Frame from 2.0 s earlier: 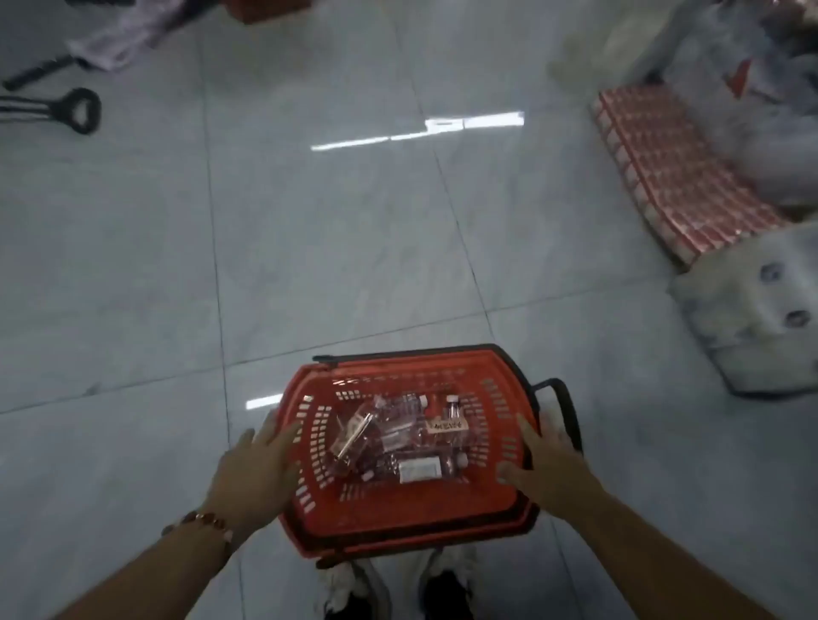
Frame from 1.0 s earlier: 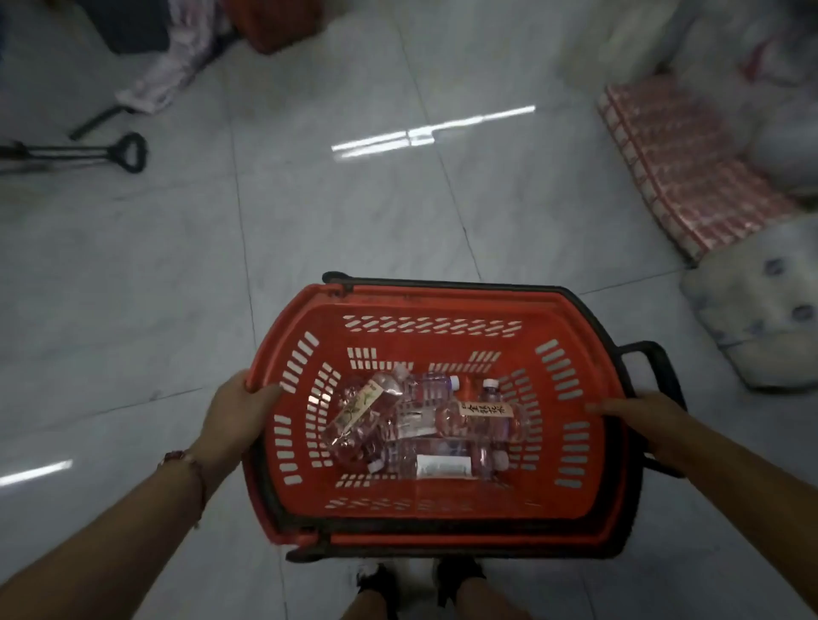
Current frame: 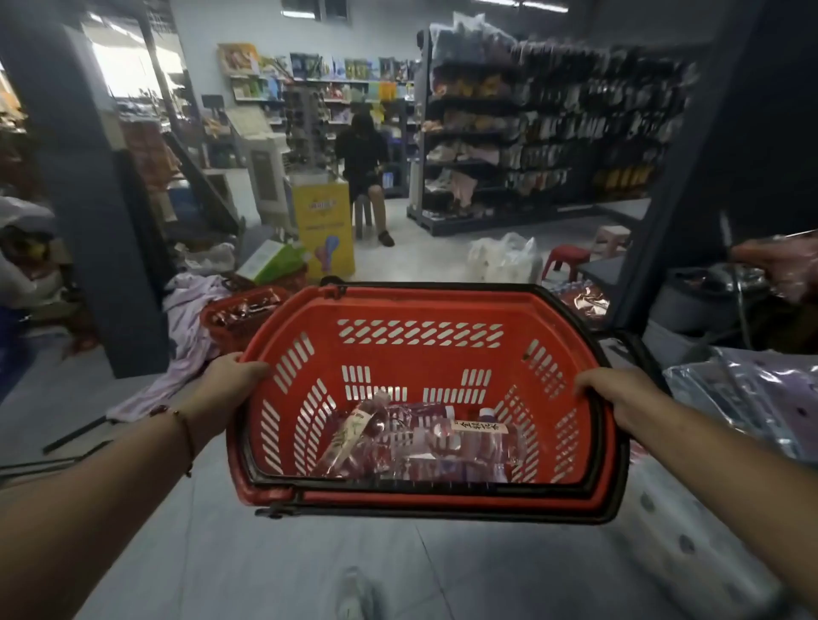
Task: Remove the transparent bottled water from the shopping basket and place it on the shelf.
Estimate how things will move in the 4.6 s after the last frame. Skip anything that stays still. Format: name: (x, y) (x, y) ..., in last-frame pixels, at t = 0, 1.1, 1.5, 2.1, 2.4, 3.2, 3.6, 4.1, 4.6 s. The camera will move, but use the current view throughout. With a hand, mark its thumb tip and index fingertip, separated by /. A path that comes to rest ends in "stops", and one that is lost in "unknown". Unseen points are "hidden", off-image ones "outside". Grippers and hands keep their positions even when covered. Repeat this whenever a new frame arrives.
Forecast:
red shopping basket: (426, 400) (379, 258) (394, 240) (407, 213) (419, 198) (493, 183) (520, 187) (556, 196) (564, 201)
left hand: (271, 371)/(273, 364) (319, 250)/(318, 251) (343, 237)/(342, 239) (369, 208)/(369, 210) (386, 190)/(387, 191) (469, 172)/(470, 172) (504, 175)/(504, 177) (557, 182)/(558, 184) (590, 193)/(593, 198)
right hand: (573, 397)/(572, 381) (442, 256)/(443, 252) (444, 233)/(445, 234) (447, 212)/(449, 214) (457, 202)/(458, 202) (524, 187)/(530, 191) (543, 188)/(550, 197) (564, 202)/(573, 209) (539, 205)/(542, 209)

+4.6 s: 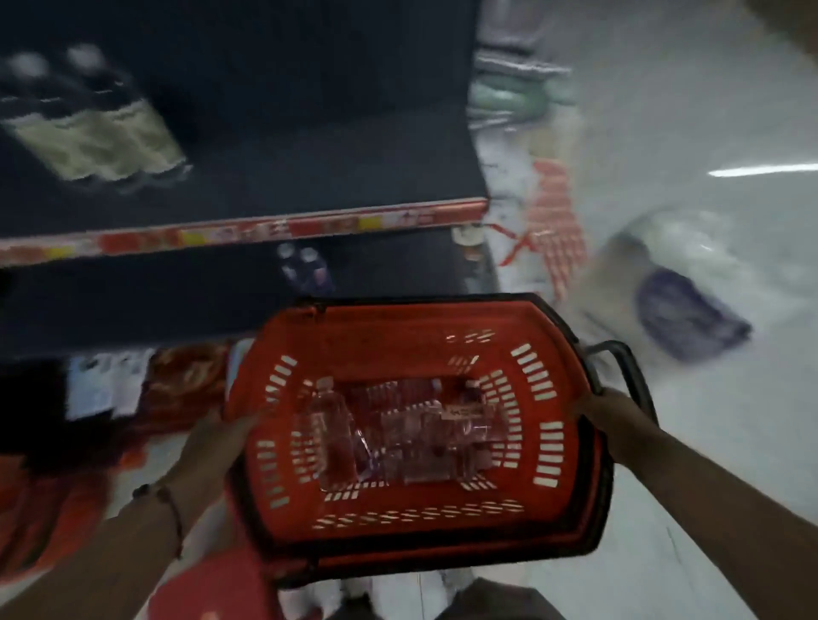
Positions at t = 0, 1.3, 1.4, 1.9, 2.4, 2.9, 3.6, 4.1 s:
red shopping basket: (417, 435) outside outside outside outside outside outside hidden
clear water bottle with cream label: (332, 432) (332, 432) (332, 432) (332, 432) (332, 432) (485, 562) (433, 559) (205, 403)
clear water bottle with cream label: (458, 424) (458, 424) (458, 424) (458, 424) (458, 424) outside outside (267, 453)
left hand: (275, 414)/(269, 407) (521, 545)/(521, 551) (521, 545)/(518, 551) (498, 543)/(495, 538) (479, 607)/(506, 579) (479, 579)/(498, 547) (444, 568)/(450, 567) (195, 394)/(225, 402)
right hand: (568, 418)/(556, 401) outside outside outside outside outside outside/(468, 618) (233, 473)/(281, 403)

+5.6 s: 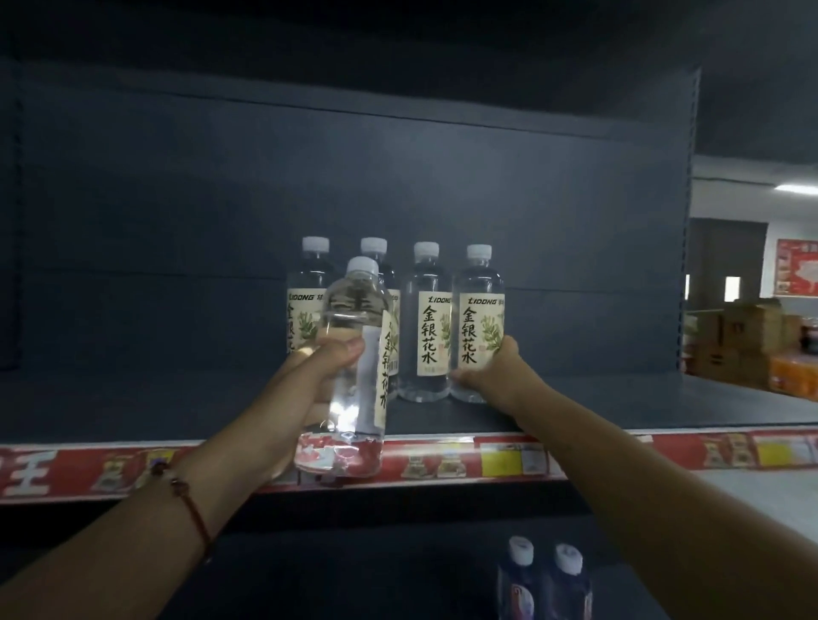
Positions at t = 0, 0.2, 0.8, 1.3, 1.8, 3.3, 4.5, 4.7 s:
clear water bottle with cream label: (349, 371) (351, 372) (509, 300) (539, 319) (538, 325) hidden hidden hidden
left hand: (367, 341)/(366, 343) (376, 344)/(370, 349) (499, 364)/(485, 390) (487, 444)/(444, 423) (489, 445)/(443, 430) unknown
right hand: (450, 375)/(483, 348) (463, 357)/(485, 334) (482, 360)/(487, 355) (515, 374)/(551, 357) (503, 379)/(558, 359) unknown

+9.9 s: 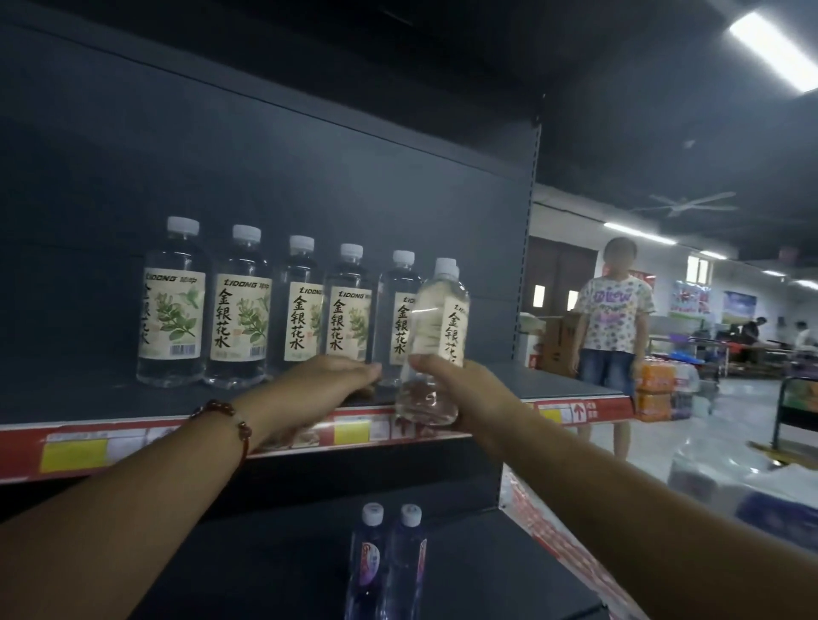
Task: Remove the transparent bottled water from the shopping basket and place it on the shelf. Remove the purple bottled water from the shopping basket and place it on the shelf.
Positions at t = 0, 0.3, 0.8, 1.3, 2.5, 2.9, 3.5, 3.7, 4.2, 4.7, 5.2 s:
clear water bottle with cream label: (435, 343) (494, 316) (486, 325) (483, 323) hidden hidden hidden hidden hidden hidden (486, 328)
left hand: (385, 365)/(392, 387) (391, 394)/(381, 409) (384, 392)/(382, 402) (383, 394)/(382, 405) unknown
right hand: (409, 361)/(411, 371) (469, 342)/(481, 345) (459, 364)/(476, 359) (454, 371)/(483, 361) unknown

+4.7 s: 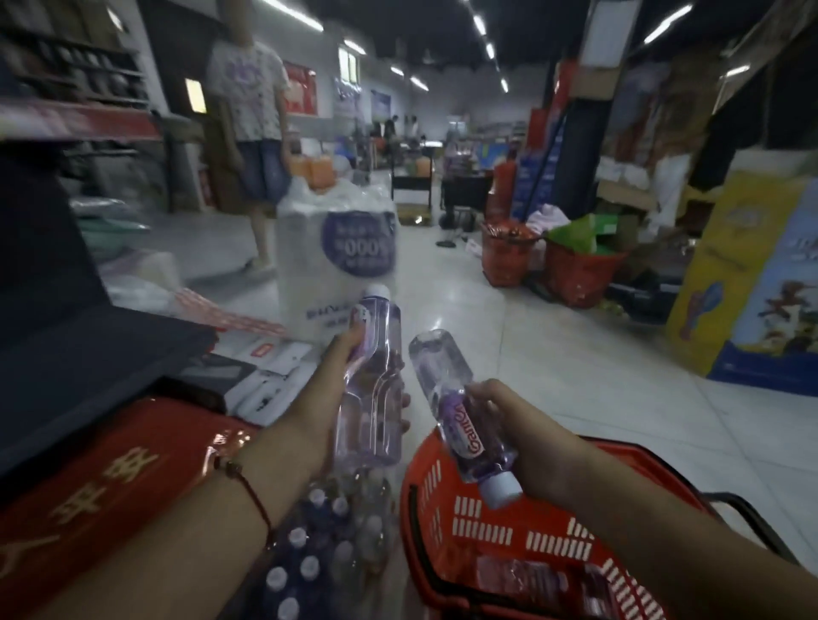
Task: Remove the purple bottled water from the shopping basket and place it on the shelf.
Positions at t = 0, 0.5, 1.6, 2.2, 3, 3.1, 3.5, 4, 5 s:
purple water bottle: (371, 381) outside hidden outside outside outside outside outside hidden
purple water bottle: (460, 414) (66, 380) outside outside outside outside outside outside hidden
left hand: (359, 315)/(395, 355) outside/(31, 370) outside outside outside outside outside outside (310, 572)/(304, 477)
right hand: (461, 395)/(435, 417) (69, 448)/(70, 368) outside outside outside outside outside outside (348, 525)/(375, 461)

